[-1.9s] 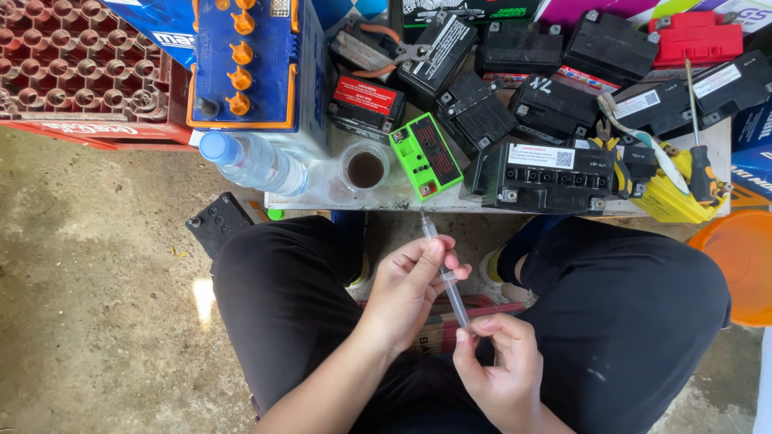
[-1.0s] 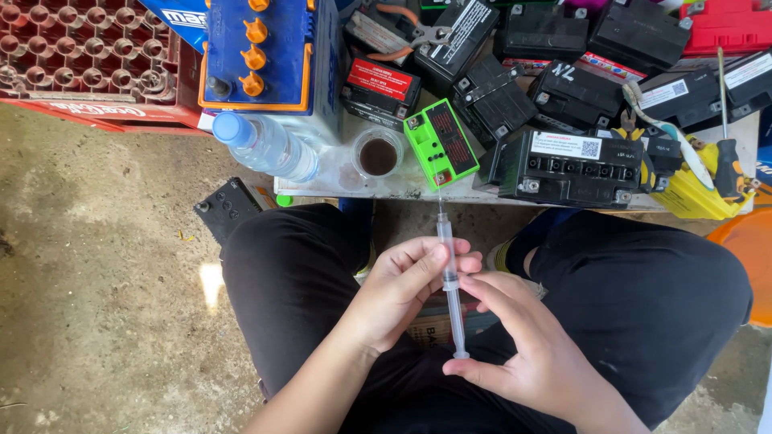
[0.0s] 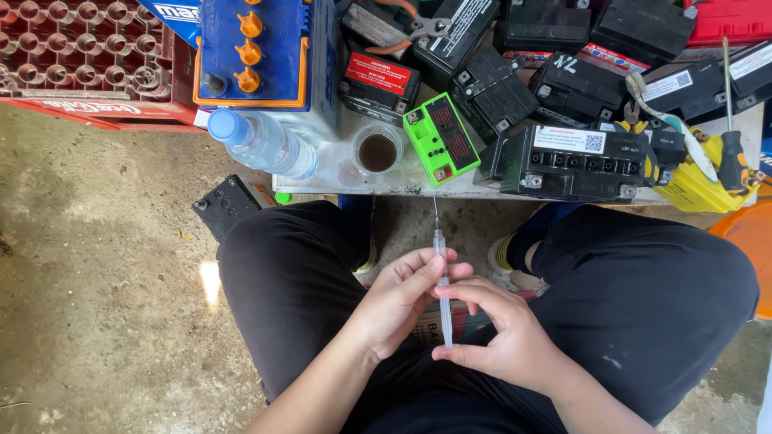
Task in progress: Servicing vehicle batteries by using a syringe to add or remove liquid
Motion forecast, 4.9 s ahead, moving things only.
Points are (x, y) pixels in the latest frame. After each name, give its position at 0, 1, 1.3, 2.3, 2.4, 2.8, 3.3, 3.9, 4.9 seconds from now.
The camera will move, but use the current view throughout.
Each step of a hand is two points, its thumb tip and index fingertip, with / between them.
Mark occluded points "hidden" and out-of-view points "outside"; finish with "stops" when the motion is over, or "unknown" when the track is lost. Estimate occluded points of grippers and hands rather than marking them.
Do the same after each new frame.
clear plastic syringe with needle: (443, 277) (454, 307) (454, 301) (513, 309) (511, 296) (518, 265) (518, 239) (511, 257) (517, 278)
left hand: (436, 259)/(456, 257) (454, 301)/(468, 306) (456, 297)/(470, 303) (421, 259)/(417, 242) (438, 270)/(435, 249) (529, 281)/(541, 229) (529, 248)/(504, 248) (530, 251)/(491, 262) (525, 287)/(518, 278)
right hand: (439, 361)/(438, 294) (451, 365)/(451, 335) (453, 350)/(455, 330) (551, 360)/(544, 330) (549, 344)/(541, 310) (522, 282)/(530, 253) (531, 249)/(538, 229) (482, 292)/(514, 193) (500, 279)/(514, 250)

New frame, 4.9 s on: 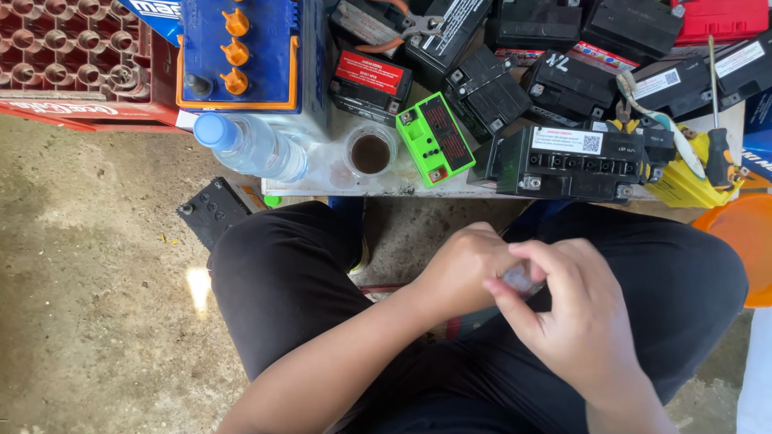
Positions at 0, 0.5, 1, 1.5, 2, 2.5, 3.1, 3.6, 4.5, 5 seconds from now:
clear plastic syringe with needle: (514, 277) (504, 276) (501, 271) (505, 272) (509, 273) (513, 273) (527, 297) (509, 284) (438, 254) (435, 277)
left hand: (521, 285)/(514, 277) (511, 271)/(504, 266) (503, 258)/(493, 261) (535, 309)/(518, 307) (536, 290)/(521, 292) (508, 255)/(502, 257) (556, 305)/(544, 309) (531, 295)/(519, 299) (431, 261)/(471, 275) (400, 255)/(438, 272)
right hand: (497, 280)/(511, 250) (512, 281)/(511, 260) (532, 310)/(590, 246) (503, 295)/(510, 244) (645, 317)/(576, 322) (686, 391)/(638, 323) (609, 315)/(574, 272) (544, 317)/(575, 299) (473, 306)/(479, 294) (484, 340)/(495, 330)

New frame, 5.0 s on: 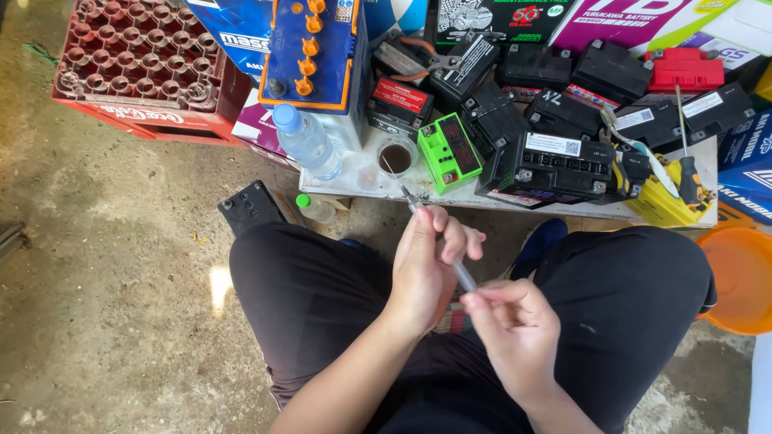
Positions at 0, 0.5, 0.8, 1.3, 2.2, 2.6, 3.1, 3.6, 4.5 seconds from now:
clear plastic syringe with needle: (439, 239) (478, 251) (476, 251) (451, 237) (465, 248) (461, 227) (447, 213) (447, 234) (455, 206)
left hand: (414, 210)/(442, 227) (470, 243)/(496, 265) (481, 258)/(504, 283) (450, 237)/(473, 257) (437, 218)/(462, 244) (465, 233)/(484, 263) (450, 217)/(470, 241) (417, 184)/(438, 204) (456, 205)/(479, 232)
right hand: (477, 304)/(486, 296) (602, 294)/(561, 238) (576, 281)/(534, 228) (468, 284)/(468, 285) (580, 290)/(544, 232) (539, 243)/(520, 216) (465, 264)/(464, 271) (478, 278)/(471, 276) (513, 204)/(485, 194)

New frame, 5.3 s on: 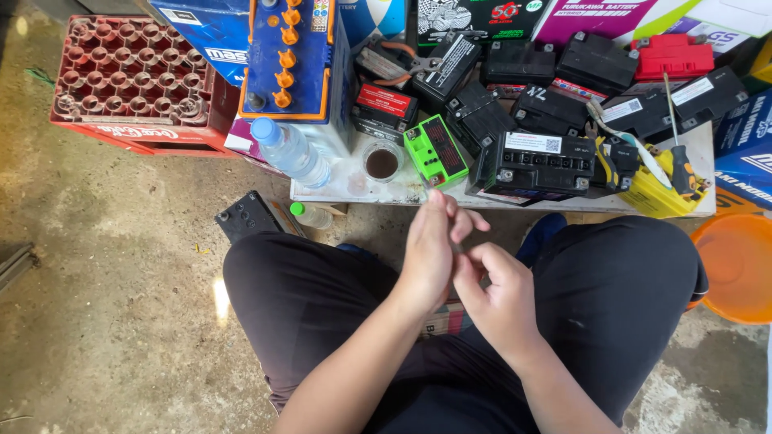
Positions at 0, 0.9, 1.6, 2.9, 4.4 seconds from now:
clear plastic syringe with needle: (454, 241) (471, 240) (482, 236) (563, 125) (530, 122)
left hand: (428, 191)/(453, 215) (464, 228)/(492, 240) (487, 234)/(507, 258) (453, 119)/(472, 123) (526, 143)/(538, 132)
right hand: (457, 259)/(460, 272) (560, 284)/(505, 236) (516, 256)/(507, 226) (578, 110)/(588, 76) (525, 129)/(530, 106)

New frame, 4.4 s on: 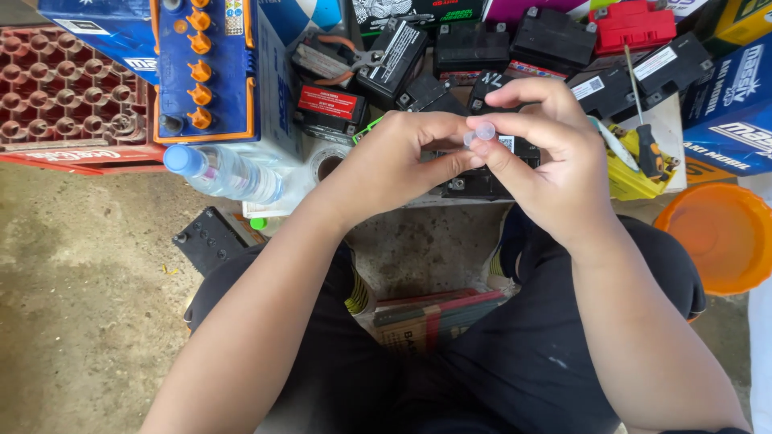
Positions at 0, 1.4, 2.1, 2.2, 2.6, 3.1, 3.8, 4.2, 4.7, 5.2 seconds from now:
clear plastic syringe with needle: (478, 137) (490, 132) stops
left hand: (476, 163)/(488, 149) (484, 160)/(492, 143) stops
right hand: (474, 145)/(475, 119) (492, 108)/(506, 96) (501, 93)/(518, 81) (500, 92)/(519, 80) (498, 85)/(519, 75) (499, 83)/(520, 76) (501, 82)/(522, 76) (499, 83)/(521, 75) (503, 80)/(526, 73) (494, 89)/(514, 80)

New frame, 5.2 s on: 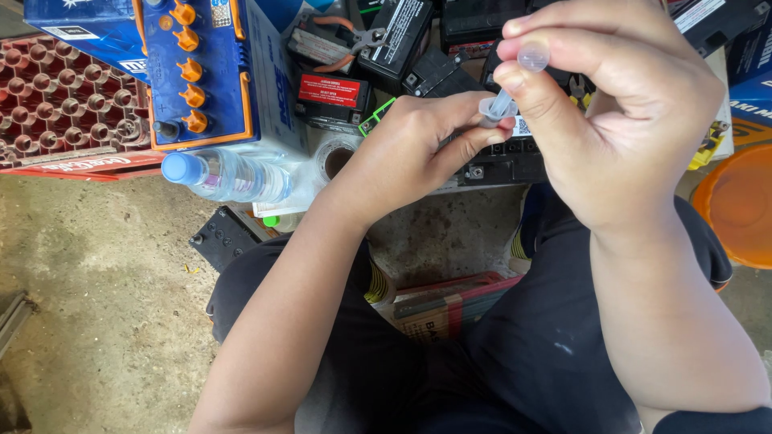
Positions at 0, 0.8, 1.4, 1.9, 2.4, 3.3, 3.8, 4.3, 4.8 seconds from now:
clear plastic syringe with needle: (499, 107) (496, 114) (490, 135) (354, 250) (333, 246) (328, 235) (328, 227) (331, 225) (331, 222)
left hand: (496, 143)/(505, 122) (493, 147)/(503, 124) (474, 165)/(483, 124) (345, 251)/(353, 220) (329, 261)/(322, 221) (323, 263)/(326, 241) (325, 258)/(331, 240) stops
right hand: (497, 62)/(520, 49) (490, 79)/(511, 64) (498, 128)/(519, 93) (369, 302)/(342, 230) (362, 310)/(337, 230) (350, 288)/(341, 238) (348, 274)/(340, 236) (348, 265)/(342, 232) (348, 258)/(344, 228)

